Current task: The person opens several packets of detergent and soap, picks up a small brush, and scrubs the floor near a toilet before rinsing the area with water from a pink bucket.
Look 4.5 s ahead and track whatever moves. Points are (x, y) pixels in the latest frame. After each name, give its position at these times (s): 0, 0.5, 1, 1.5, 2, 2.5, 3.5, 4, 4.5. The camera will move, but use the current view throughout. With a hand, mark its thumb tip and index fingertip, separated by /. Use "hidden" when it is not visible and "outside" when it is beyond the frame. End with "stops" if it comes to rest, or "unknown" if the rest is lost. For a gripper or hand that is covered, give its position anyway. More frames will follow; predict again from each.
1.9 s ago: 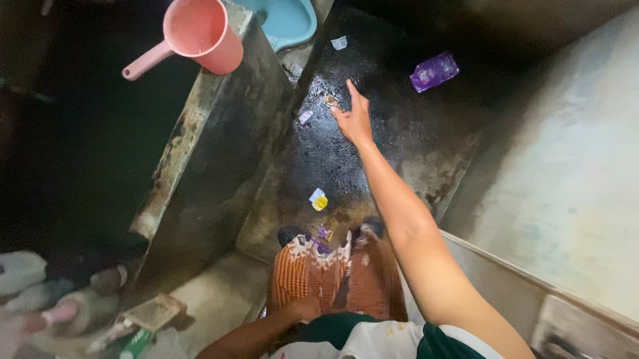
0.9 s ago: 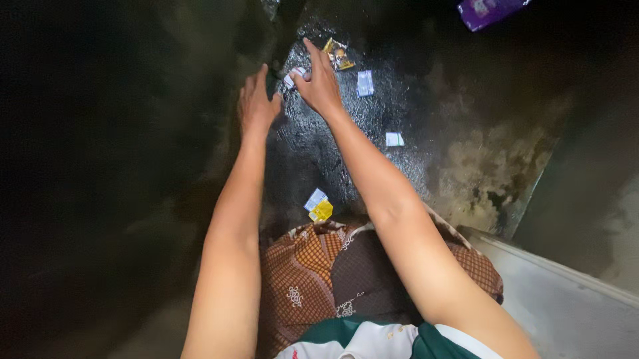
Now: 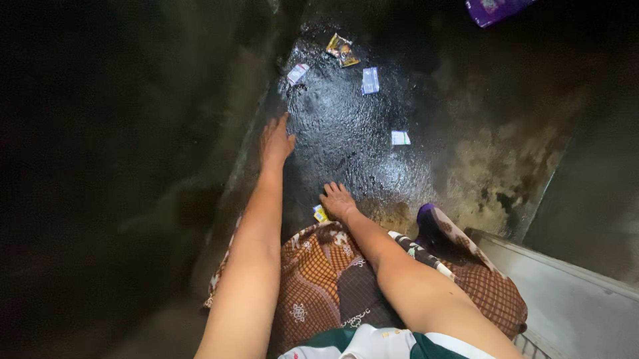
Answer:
yellow sachet: (321, 214) (326, 141) (325, 102) (350, 73) (316, 83) (298, 97) (316, 102) (312, 104) (310, 106)
white sachet with blue stripes: (318, 208) (327, 156) (329, 123) (319, 86) (304, 67) (285, 93) hidden hidden hidden
left hand: (292, 138)/(285, 114) (306, 136)/(294, 115) (318, 111)/(311, 108) (308, 89)/(307, 89) (301, 80)/(300, 81) (293, 101)/(287, 102) (305, 108)/(299, 102) (301, 111)/(296, 105) (299, 113)/(294, 106)
right hand: (325, 202)/(322, 198) (325, 145)/(331, 138) (325, 107)/(320, 112) (348, 87)/(347, 92) (321, 98)/(321, 92) (375, 124)/(381, 121) (399, 141)/(398, 130) (394, 145)/(405, 132) (396, 144)/(411, 132)

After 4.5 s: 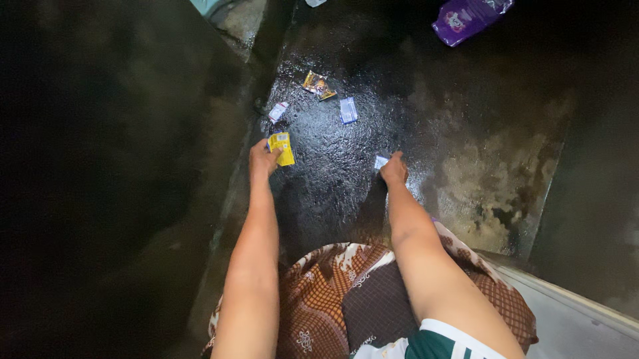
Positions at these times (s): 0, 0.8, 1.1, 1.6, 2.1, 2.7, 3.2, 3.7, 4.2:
yellow sachet: (282, 149) (303, 101) (294, 100) (271, 100) (268, 105) (265, 104) (262, 103) (261, 100) hidden
small white sachet: (381, 163) (308, 85) (290, 75) (253, 78) (252, 80) (254, 77) (254, 81) (252, 78) hidden
white sachet with blue stripes: (348, 110) (348, 110) (348, 110) (348, 110) (348, 110) (348, 111) (341, 118) (283, 86) (262, 98)
left hand: (282, 149)/(277, 143) (300, 98)/(298, 90) (291, 81)/(295, 84) (267, 90)/(267, 91) (263, 96)/(263, 99) (260, 95)/(261, 95) (257, 97)/(256, 97) (259, 96)/(260, 97) (256, 98)/(252, 96)
right hand: (384, 166)/(399, 153) (309, 97)/(308, 92) (296, 94)/(301, 82) (311, 85)/(319, 83) (346, 119)/(356, 109) (348, 121)/(348, 114) (347, 115)/(352, 108) (289, 86)/(291, 88) (277, 92)/(278, 95)

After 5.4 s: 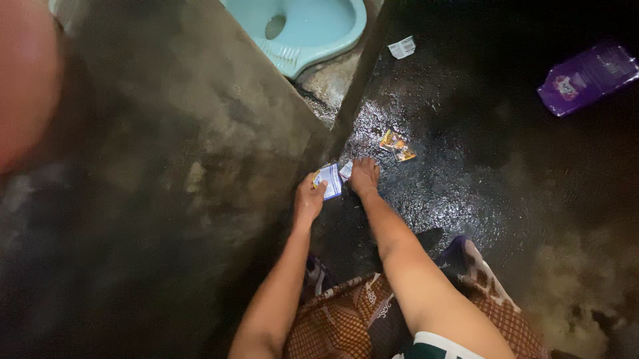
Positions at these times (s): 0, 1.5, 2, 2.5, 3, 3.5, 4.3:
white sachet with blue stripes: (329, 182) (332, 181) (332, 181) (333, 178) (331, 151) (326, 143) (314, 152)
black and orange sachet: (392, 142) (392, 142) (394, 140) (394, 144) (382, 122) (349, 140) (333, 160)
left hand: (325, 181)/(323, 177) (329, 183)/(326, 177) (329, 183)/(325, 178) (329, 180)/(324, 174) (327, 154)/(324, 147) (324, 147)/(328, 139) (324, 162)/(323, 153)
right hand: (353, 174)/(355, 162) (406, 154)/(414, 148) (392, 157)/(413, 137) (396, 155)/(403, 143) (389, 131)/(389, 125) (362, 153)/(357, 145) (391, 153)/(417, 138)

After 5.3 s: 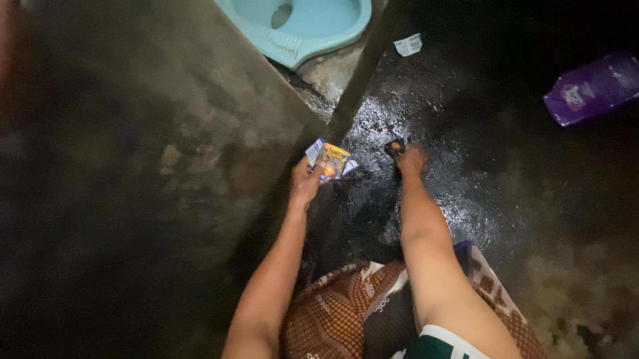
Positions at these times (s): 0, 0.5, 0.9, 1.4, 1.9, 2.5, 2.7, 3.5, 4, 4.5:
white sachet with blue stripes: (315, 152) (324, 139) (319, 131) (302, 134) (303, 139) (304, 142) (303, 143) (307, 143) (312, 131) (321, 120)
black and orange sachet: (332, 160) (343, 149) (337, 143) hidden hidden hidden hidden hidden hidden hidden
black and orange sachet: (395, 149) (399, 104) (356, 121) (312, 151) (310, 156) (313, 159) (313, 160) (318, 156) (328, 143) (344, 142)
white sachet with red stripe: (349, 167) (349, 167) (349, 167) (349, 167) (349, 167) (349, 167) (349, 167) (346, 159) (357, 103) (337, 127)
left hand: (323, 163)/(323, 154) (331, 155)/(315, 131) (330, 146)/(332, 138) (318, 150)/(310, 140) (315, 160)/(307, 140) (316, 162)/(308, 142) (315, 164)/(307, 143) (315, 160)/(319, 150) (328, 147)/(327, 135) (336, 131)/(338, 131)
right hand: (391, 151)/(412, 146) (394, 117)/(399, 109) (370, 127)/(370, 129) (350, 133)/(353, 141) (351, 169)/(349, 161) (348, 166)/(348, 158) (347, 167)/(349, 162) (351, 163)/(356, 157) (364, 113)/(366, 112) (344, 139)/(347, 125)

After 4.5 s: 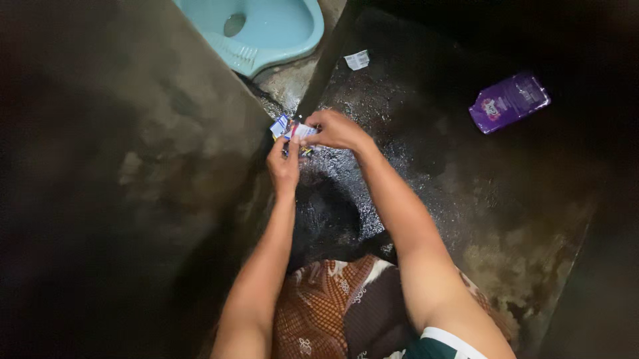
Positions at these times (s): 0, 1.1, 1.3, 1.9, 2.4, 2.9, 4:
white sachet with blue stripes: (280, 127) (350, 9) outside outside (311, 9) (302, 13) (343, 5)
white sachet with red stripe: (302, 132) outside outside outside outside outside outside
white and green Clear sachet: (356, 60) (356, 60) (356, 60) (356, 60) (356, 60) (356, 60) (387, 15)
left hand: (295, 138)/(297, 138) (369, 31)/(363, 19) (369, 17)/outside (356, 13)/outside (325, 23)/(296, 3) (317, 27)/(289, 6) (355, 15)/(337, 6)
right hand: (303, 145)/(306, 132) (411, 76)/(412, 75) (405, 81)/(407, 78) (376, 85)/(381, 78) (345, 90)/(344, 75) (344, 90)/(345, 76) (399, 13)/(404, 5)

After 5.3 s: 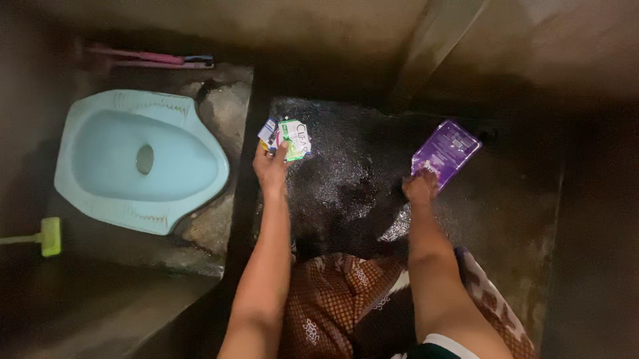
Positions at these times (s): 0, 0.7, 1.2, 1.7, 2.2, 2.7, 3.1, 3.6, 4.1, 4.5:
white sachet with blue stripes: (268, 131) (252, 133) (234, 143) (233, 149) (231, 156) (209, 159) (186, 158) (182, 159) stops
white and green Clear sachet: (295, 139) (281, 137) (262, 145) (262, 158) (255, 166) (239, 163) (216, 158) (216, 159) (215, 159) (206, 162)
purple Giv soap refill pouch: (445, 155) (415, 141) (284, 113) (276, 147) (247, 150) (250, 166) (244, 182) (234, 165) (239, 135) (243, 141)
left hand: (285, 143)/(275, 133) (271, 143)/(262, 135) (251, 149)/(243, 138) (250, 161)/(243, 154) (243, 168)/(232, 153) (226, 167)/(222, 158) (204, 164)/(198, 158) (202, 165)/(200, 159) (201, 167)/(193, 159) (196, 166)/(194, 159)
right hand: (405, 176)/(417, 168) (387, 148)/(392, 140) (318, 88)/(314, 82) (278, 105)/(271, 102) (242, 114)/(234, 112) (244, 126)/(232, 116) (267, 179)/(235, 144) (246, 179)/(224, 140) (244, 134)/(246, 121) (249, 132)/(250, 123)

